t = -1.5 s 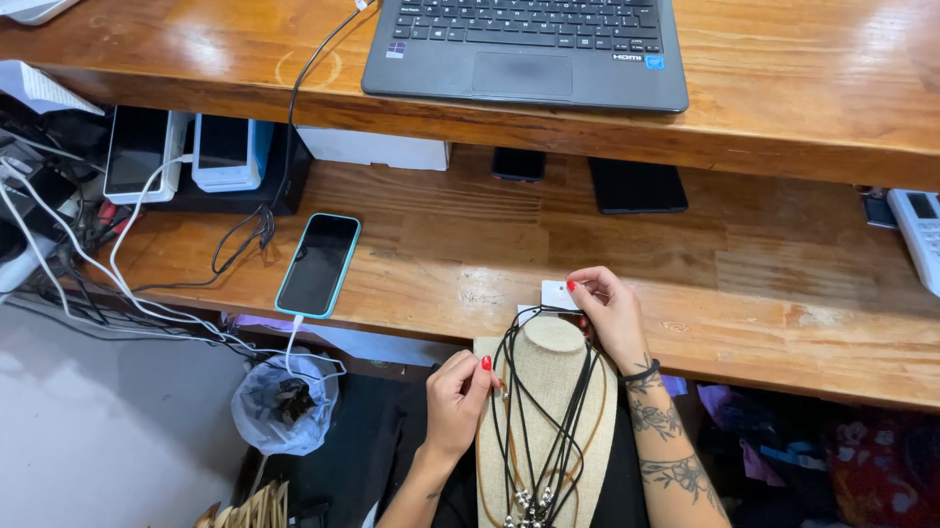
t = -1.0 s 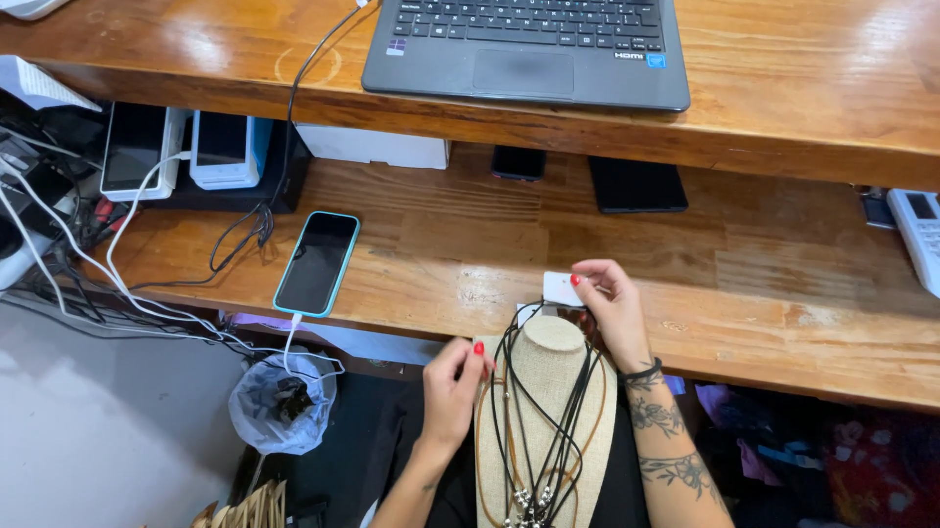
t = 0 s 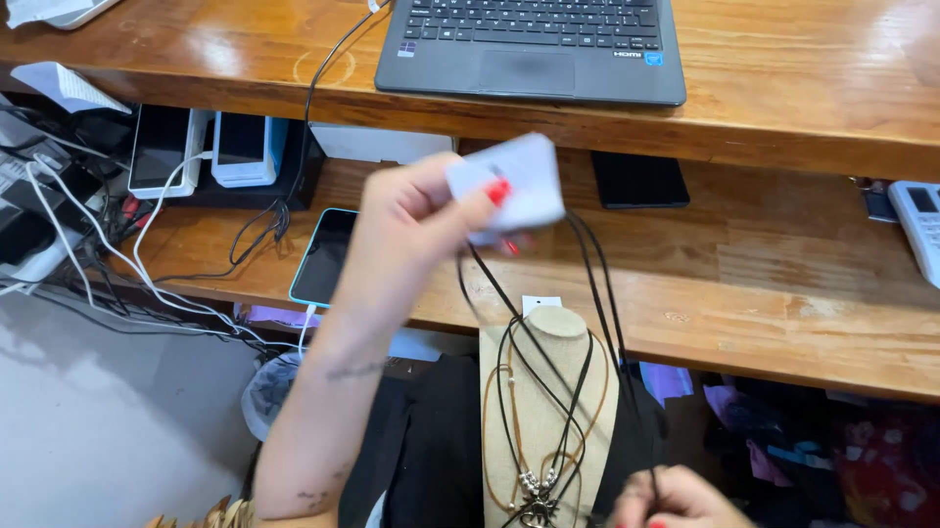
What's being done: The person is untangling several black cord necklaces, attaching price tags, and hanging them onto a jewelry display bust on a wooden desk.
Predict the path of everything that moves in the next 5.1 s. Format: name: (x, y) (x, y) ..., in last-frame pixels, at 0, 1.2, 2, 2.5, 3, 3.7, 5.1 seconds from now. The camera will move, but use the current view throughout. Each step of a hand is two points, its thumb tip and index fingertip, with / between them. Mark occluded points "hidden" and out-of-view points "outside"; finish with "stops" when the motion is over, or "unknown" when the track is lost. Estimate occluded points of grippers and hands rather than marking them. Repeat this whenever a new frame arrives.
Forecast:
black cord necklace with starfish pendant and white tag: (566, 330) (533, 247) (547, 245) stops
black cord necklace with silver open pendant and white tag: (543, 418) (543, 418) (552, 430) (596, 457) outside (620, 524) (614, 264)
left hand: (505, 193)/(510, 206) (426, 212)/(420, 203) (534, 306)/(525, 307) (558, 276)/(552, 273) (555, 435)/(614, 408) outside/(595, 513) (533, 260)/(528, 262)
right hand: (649, 521)/outside (642, 274)/(635, 259) (659, 264)/(656, 241) (586, 282)/(583, 266) (625, 394)/(641, 409) (689, 345)/(717, 364) (711, 248)/(728, 241)

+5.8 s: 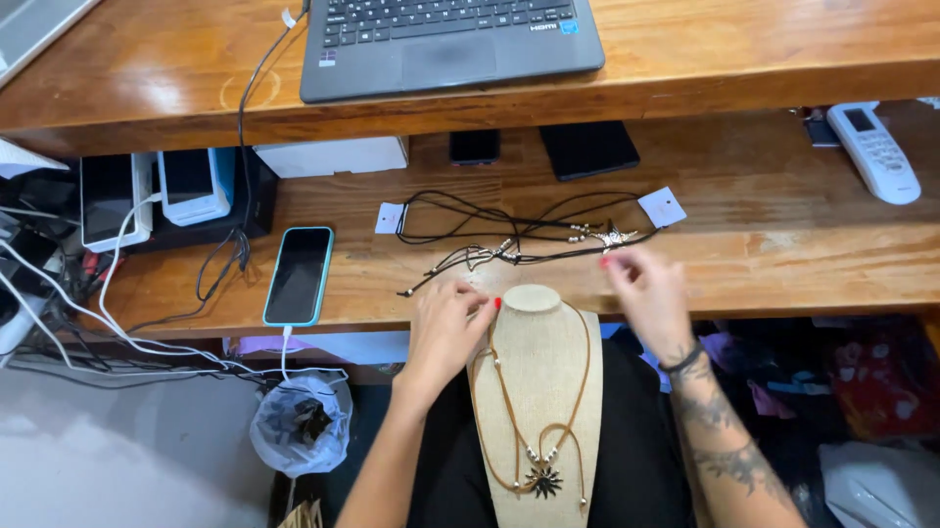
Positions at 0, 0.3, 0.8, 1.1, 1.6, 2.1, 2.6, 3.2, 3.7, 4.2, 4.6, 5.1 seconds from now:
brown cord necklace with sun pendant: (539, 406) (538, 408) (534, 389) (533, 380) (539, 362) (557, 354) (566, 321) (581, 333) (560, 349) (548, 243) (569, 227) (573, 240)
left hand: (495, 302)/(487, 308) (494, 310)/(492, 317) (497, 295)/(500, 291) (543, 279)/(551, 271) (554, 272)/(564, 263) (585, 333)/(589, 327) (531, 298)/(525, 297) (481, 347)/(537, 339) (632, 226)/(661, 248) (480, 74)/(515, 117) (482, 141)/(496, 158) (478, 216)/(482, 217)
right hand: (611, 263)/(605, 259) (568, 306)/(563, 308) (586, 280)/(577, 271) (620, 254)/(602, 218) (588, 241)/(584, 243) (614, 231)/(605, 235) (754, 282)/(725, 299) (758, 283)/(725, 276) (591, 286)/(569, 289) (590, 334)/(577, 340) (647, 274)/(627, 274) (639, 260)/(635, 269)

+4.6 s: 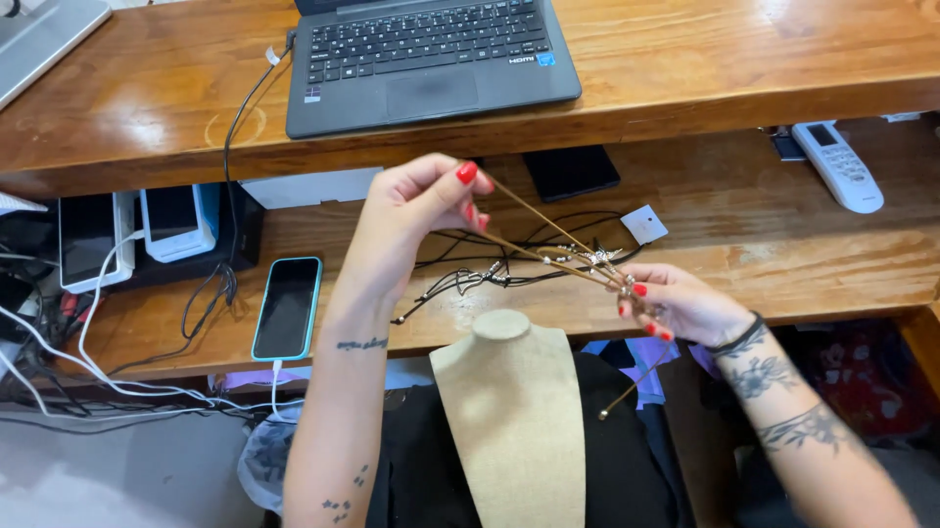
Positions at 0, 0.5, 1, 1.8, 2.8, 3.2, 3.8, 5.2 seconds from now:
brown cord necklace with sun pendant: (558, 246) (561, 257) (536, 290) (539, 292) (507, 300) (505, 301) (505, 294) (539, 255)
left hand: (471, 168)/(486, 183) (468, 236)/(471, 238) (412, 272)/(418, 276) (380, 286)/(381, 276) (431, 307)/(411, 311) (443, 302)/(427, 288) (463, 267)/(460, 263) (538, 267)/(490, 226)
right hand: (634, 286)/(615, 287) (626, 273)/(622, 281) (638, 273)/(626, 271) (678, 213)/(678, 206) (519, 259)/(519, 254) (515, 255)/(509, 248) (487, 275)/(489, 266) (541, 200)/(496, 200)

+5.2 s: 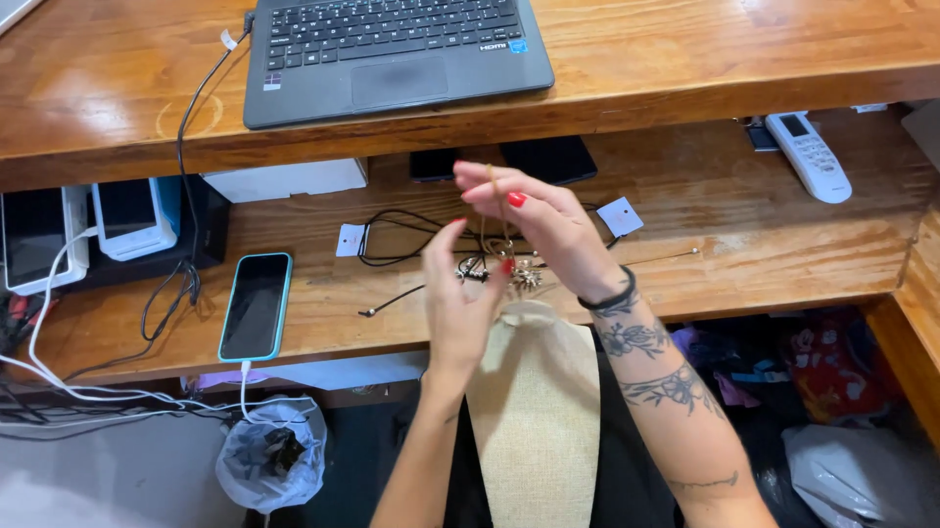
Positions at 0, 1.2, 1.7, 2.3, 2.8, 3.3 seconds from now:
brown cord necklace with sun pendant: (511, 249) (657, 382) (569, 436) (518, 423) (485, 427) (502, 417)
left hand: (511, 261)/(462, 220) (605, 427)/(618, 442) unknown
right hand: (510, 194)/(465, 194) (679, 294)/(721, 242) (552, 352)/(567, 323) (479, 334)/(498, 315) (458, 306)/(470, 326) (487, 281)/(479, 306)

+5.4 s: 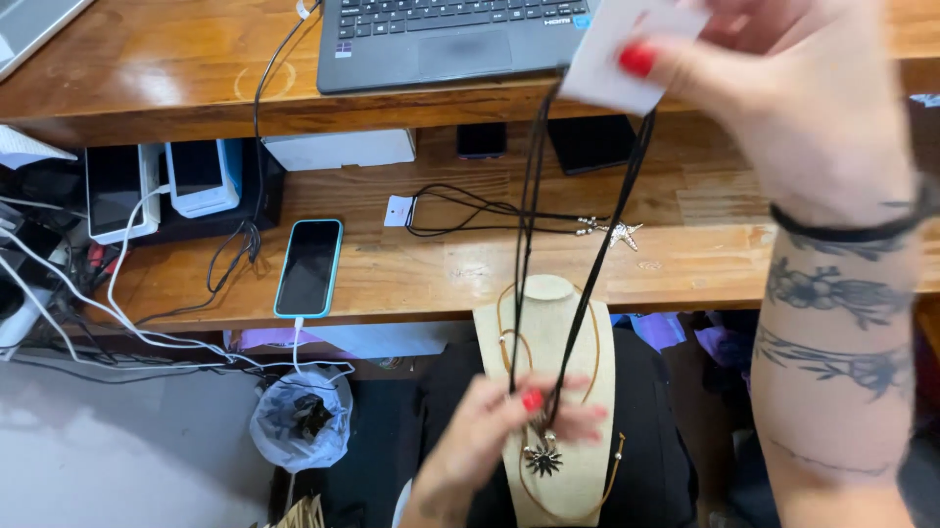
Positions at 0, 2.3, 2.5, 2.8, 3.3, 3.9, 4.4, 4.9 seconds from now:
black cord necklace with starfish pendant and white tag: (507, 219) (520, 219) (525, 220) (531, 207) (636, 143) (615, 329) (552, 351) (552, 365)
black cord necklace with silver open pendant and white tag: (573, 242) (551, 384) stops
right hand: (615, 83)/(638, 39) (404, 238)/(398, 208) (417, 223)/(407, 209) (487, 163)/(487, 151) outside (645, 168)/(664, 172) (547, 220)/(550, 217) (545, 252)/(547, 246)

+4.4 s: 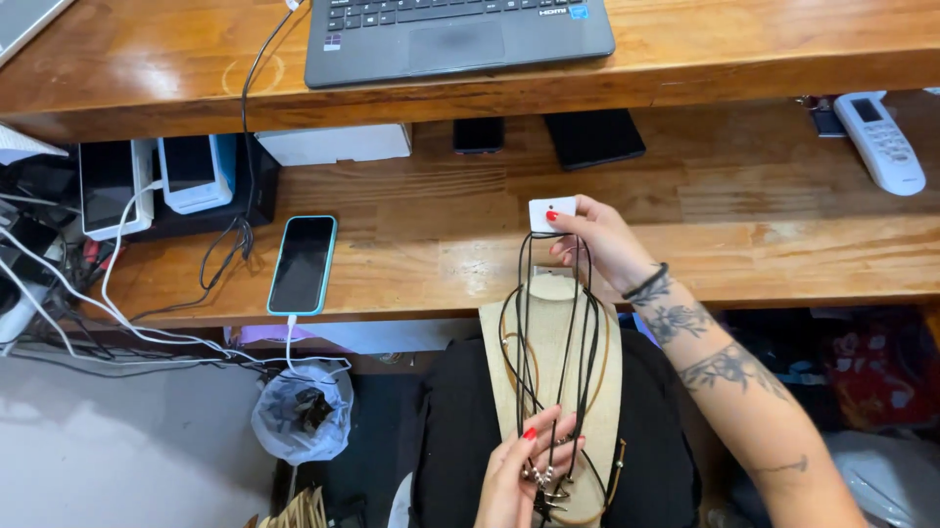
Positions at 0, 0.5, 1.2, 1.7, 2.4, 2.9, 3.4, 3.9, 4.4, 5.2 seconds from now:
black cord necklace with starfish pendant and white tag: (552, 352) (553, 366) (551, 372) (551, 366) (553, 353) (562, 393) (603, 379) (582, 244) (541, 211) (535, 202)
left hand: (532, 428)/(557, 409) (560, 476)/(575, 449) (453, 447)/(453, 423) (491, 270)/(495, 252) (510, 280)/(516, 267) (463, 319)/(484, 259) (554, 490)/(596, 489) (447, 310)/(460, 331) (477, 214)/(463, 235) (528, 266)/(532, 265)
right hand: (548, 218)/(551, 215) (547, 250)/(549, 244) (537, 265)/(541, 248) (540, 265)/(540, 243) (557, 239)/(552, 220) (576, 316)/(571, 313) (671, 257)/(697, 227) (753, 156)/(768, 143) (674, 179)/(686, 174) (579, 253)/(572, 250)

